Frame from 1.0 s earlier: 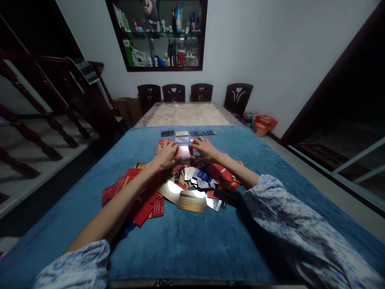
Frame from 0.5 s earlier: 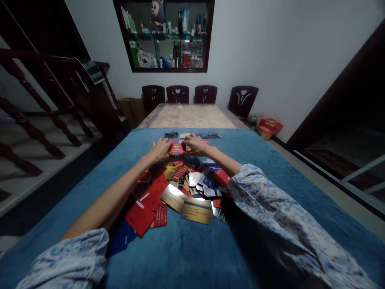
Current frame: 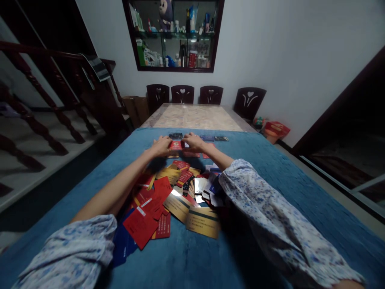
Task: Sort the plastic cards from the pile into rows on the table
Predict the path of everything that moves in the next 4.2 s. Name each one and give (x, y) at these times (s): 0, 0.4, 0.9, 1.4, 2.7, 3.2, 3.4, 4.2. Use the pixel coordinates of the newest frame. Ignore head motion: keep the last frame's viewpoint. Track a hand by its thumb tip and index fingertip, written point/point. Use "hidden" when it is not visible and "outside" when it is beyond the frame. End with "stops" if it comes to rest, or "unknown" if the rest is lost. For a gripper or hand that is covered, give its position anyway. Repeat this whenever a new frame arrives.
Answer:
left hand: (176, 152)/(174, 146) (168, 150)/(171, 146) (167, 149)/(171, 147) (167, 149)/(170, 148) (168, 149)/(171, 143) (176, 145)/(178, 143) (182, 146)/(184, 148) (205, 162)/(208, 165)
right hand: (182, 150)/(183, 146) (180, 148)/(180, 145) (180, 147)/(181, 145) (179, 147)/(180, 146) (182, 146)/(179, 142) (197, 144)/(196, 146) (203, 147)/(203, 150) (231, 166)/(229, 168)

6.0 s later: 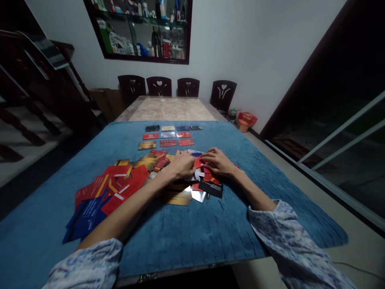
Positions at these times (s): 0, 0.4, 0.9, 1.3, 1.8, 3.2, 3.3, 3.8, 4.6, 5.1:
red plastic card: (199, 162) (199, 161) (200, 161) (199, 155) (198, 156) (194, 154) (193, 154) (192, 154) (183, 151) (171, 146)
left hand: (194, 167)/(192, 170) (191, 165)/(190, 168) (192, 159)/(191, 162) (186, 154)/(195, 152) (187, 156)/(195, 151) (183, 158)/(190, 148) (183, 158)/(190, 148) (182, 159)/(187, 151) (175, 158)/(177, 152) (163, 154)/(165, 148)
right hand: (202, 165)/(197, 162) (202, 162)/(198, 161) (205, 158)/(201, 158) (208, 156)/(202, 154) (206, 156)/(199, 152) (199, 160)/(195, 147) (199, 160)/(196, 148) (196, 160)/(194, 150) (191, 157)/(188, 149) (179, 152)/(177, 144)

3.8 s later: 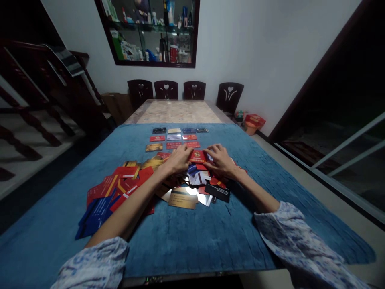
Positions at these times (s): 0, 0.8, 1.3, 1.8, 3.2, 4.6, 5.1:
red plastic card: (198, 157) (190, 153) (176, 147) (163, 141) (155, 137) stops
left hand: (188, 161)/(193, 153) (182, 160)/(183, 154) (170, 155)/(172, 150) (160, 149)/(160, 144) (150, 144)/(153, 143) stops
right hand: (203, 163)/(201, 152) (197, 159)/(195, 151) (185, 154)/(183, 146) (170, 148)/(171, 142) (163, 141)/(164, 139) (167, 138)/(166, 136) (177, 136)/(175, 139)

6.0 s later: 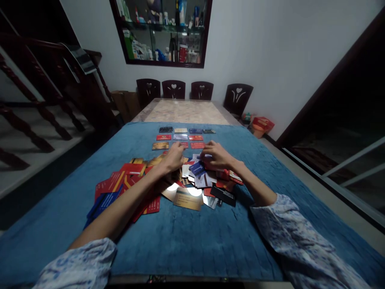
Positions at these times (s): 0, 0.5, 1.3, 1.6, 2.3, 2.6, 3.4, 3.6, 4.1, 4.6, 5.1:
blue plastic card: (197, 169) (198, 168) (194, 168) (193, 168) (191, 167) (189, 164) (185, 158) (184, 156) stops
left hand: (181, 156)/(187, 153) (199, 175)/(199, 168) (189, 174)/(189, 170) (185, 174)/(187, 169) (180, 172)/(183, 171) (177, 170)/(179, 171) (172, 158)/(176, 162) (172, 157)/(177, 160) (172, 156)/(180, 153) (175, 159)/(182, 148) (175, 160)/(181, 150)
right hand: (202, 159)/(200, 160) (202, 167)/(198, 166) (202, 170)/(196, 165) (201, 172)/(193, 165) (197, 170)/(192, 166) (196, 167)/(192, 165) (193, 154)/(190, 156) (192, 152)/(188, 152) (192, 156)/(185, 150) (193, 157)/(186, 147) (191, 159)/(187, 146)

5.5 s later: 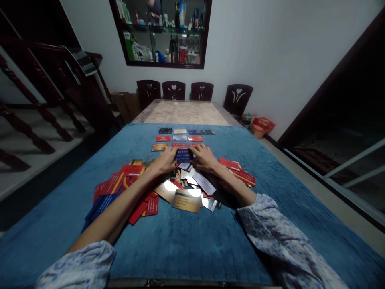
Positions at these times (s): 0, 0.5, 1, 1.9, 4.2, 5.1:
blue plastic card: (183, 155) (184, 156) (191, 151) (196, 133) stops
left hand: (176, 162)/(179, 152) (175, 163)/(180, 154) (180, 157)/(187, 150) (189, 139)/(192, 136) unknown
right hand: (190, 161)/(187, 148) (191, 162)/(188, 150) (197, 158)/(194, 147) (202, 139)/(200, 134) (201, 134)/(199, 132) (200, 132)/(198, 133)

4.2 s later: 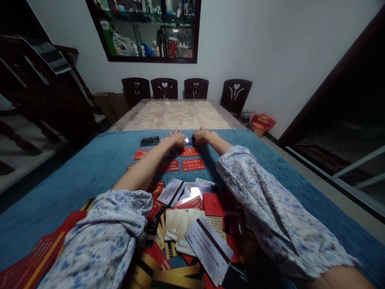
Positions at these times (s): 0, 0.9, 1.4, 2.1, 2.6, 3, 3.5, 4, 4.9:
silver card with black stripe: (171, 191) (171, 191) (171, 191) (174, 186) (172, 188) (173, 189) (173, 183) (171, 178) (170, 174)
right hand: (197, 144)/(194, 141) (195, 144)/(193, 144) (189, 163)/(185, 164) (186, 188)/(172, 183) (184, 191)/(170, 185) (183, 191)/(171, 185) (182, 186)/(171, 182) (178, 179)/(176, 179) (178, 177)/(172, 168)

